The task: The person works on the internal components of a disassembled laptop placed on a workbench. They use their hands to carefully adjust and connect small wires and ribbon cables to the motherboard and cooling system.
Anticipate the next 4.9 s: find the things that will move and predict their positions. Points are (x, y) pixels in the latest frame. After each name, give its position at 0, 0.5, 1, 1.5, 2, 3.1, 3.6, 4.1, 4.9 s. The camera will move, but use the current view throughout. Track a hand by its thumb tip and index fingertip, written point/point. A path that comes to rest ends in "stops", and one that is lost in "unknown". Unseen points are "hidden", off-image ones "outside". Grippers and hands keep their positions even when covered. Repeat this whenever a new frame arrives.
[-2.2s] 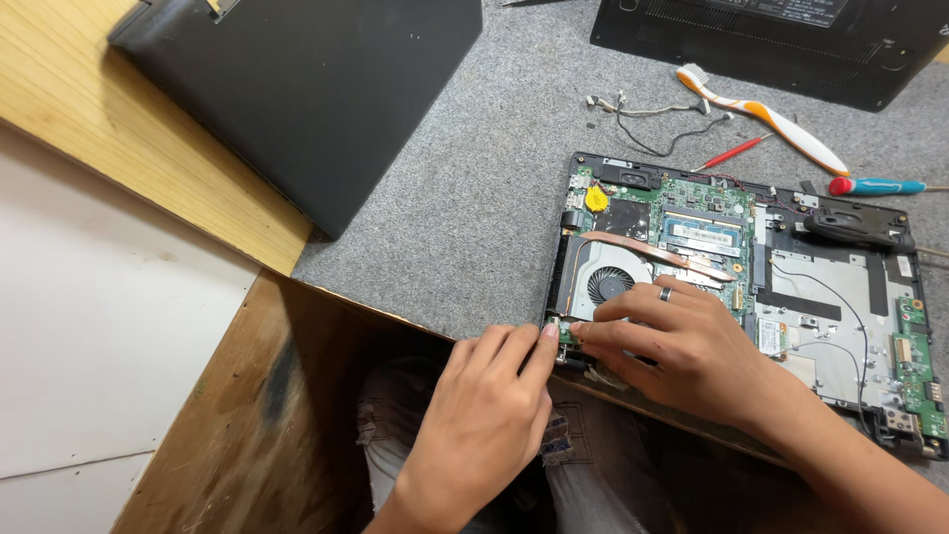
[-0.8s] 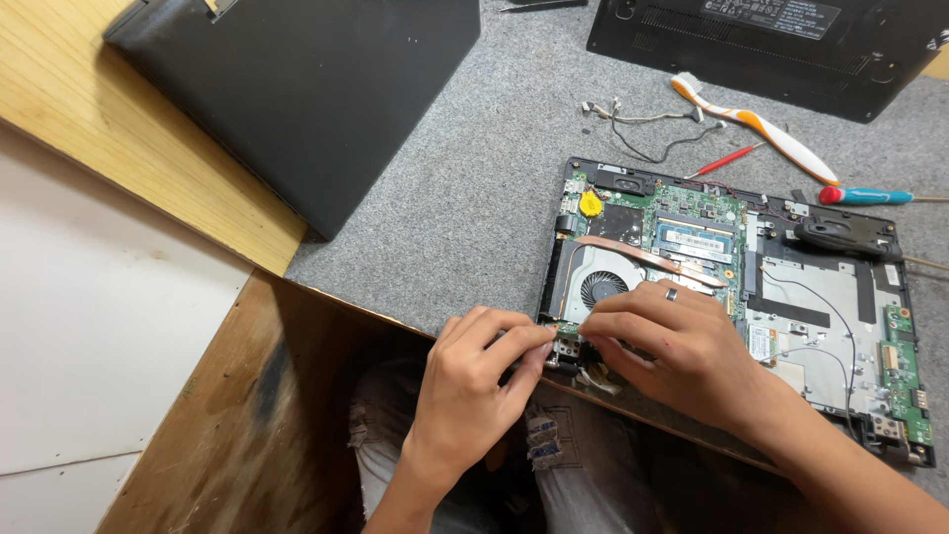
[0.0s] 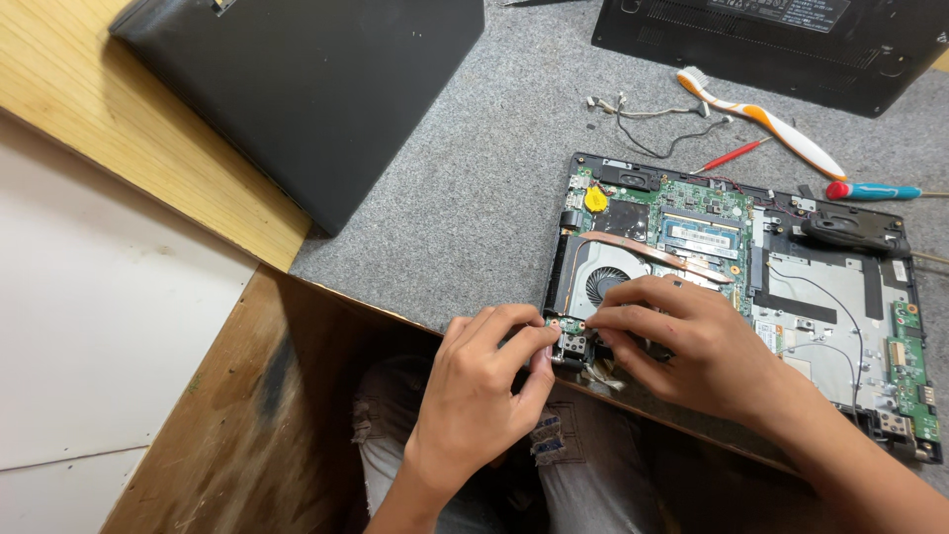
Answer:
left hand: (542, 350)/(553, 338) (541, 349)/(555, 333) (542, 350)/(556, 334) (540, 350)/(556, 330) (544, 354)/(565, 328) (549, 359)/(566, 328) (548, 358)/(567, 330) (515, 350)/(540, 321) (529, 363)/(547, 337)

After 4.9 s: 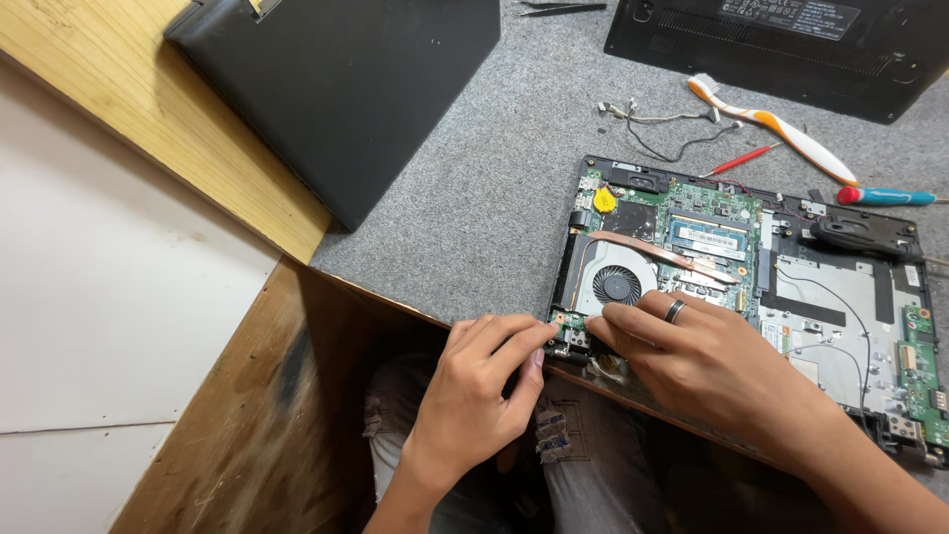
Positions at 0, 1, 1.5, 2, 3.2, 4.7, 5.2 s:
left hand: (537, 355)/(555, 331) (534, 355)/(556, 340) (539, 347)/(557, 342) (527, 348)/(553, 337) (528, 345)/(561, 334) (560, 344)/(581, 331) (537, 343)/(582, 324)
right hand: (619, 347)/(594, 322) (609, 346)/(598, 328) (609, 346)/(607, 331) (612, 347)/(603, 331) (620, 347)/(606, 327) (658, 341)/(614, 319) (722, 289)/(686, 266)

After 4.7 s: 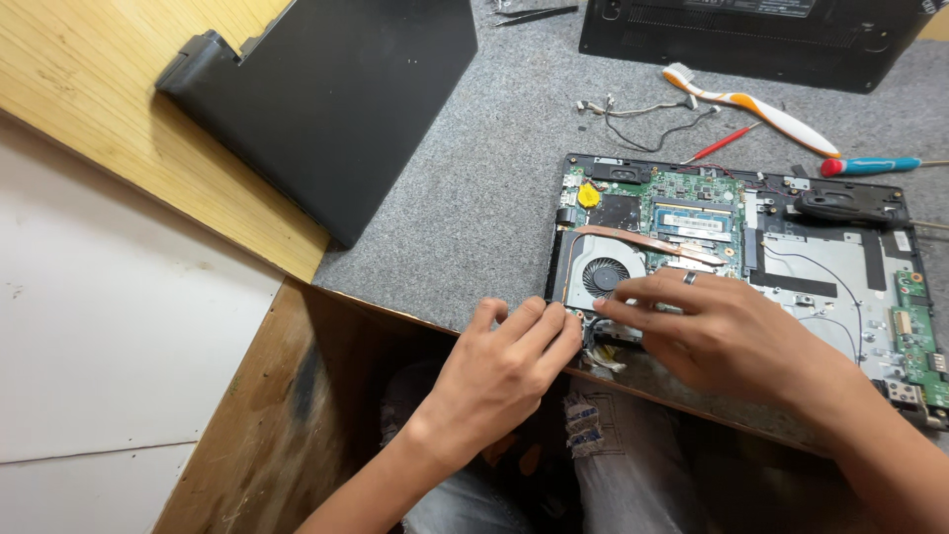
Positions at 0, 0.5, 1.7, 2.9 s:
left hand: (549, 336)/(569, 322) (528, 338)/(569, 316) (571, 367)/(571, 319) (559, 363)/(565, 316)
right hand: (648, 327)/(602, 309) (703, 271)/(663, 251) (530, 190)/(520, 180) (509, 180)/(521, 181)

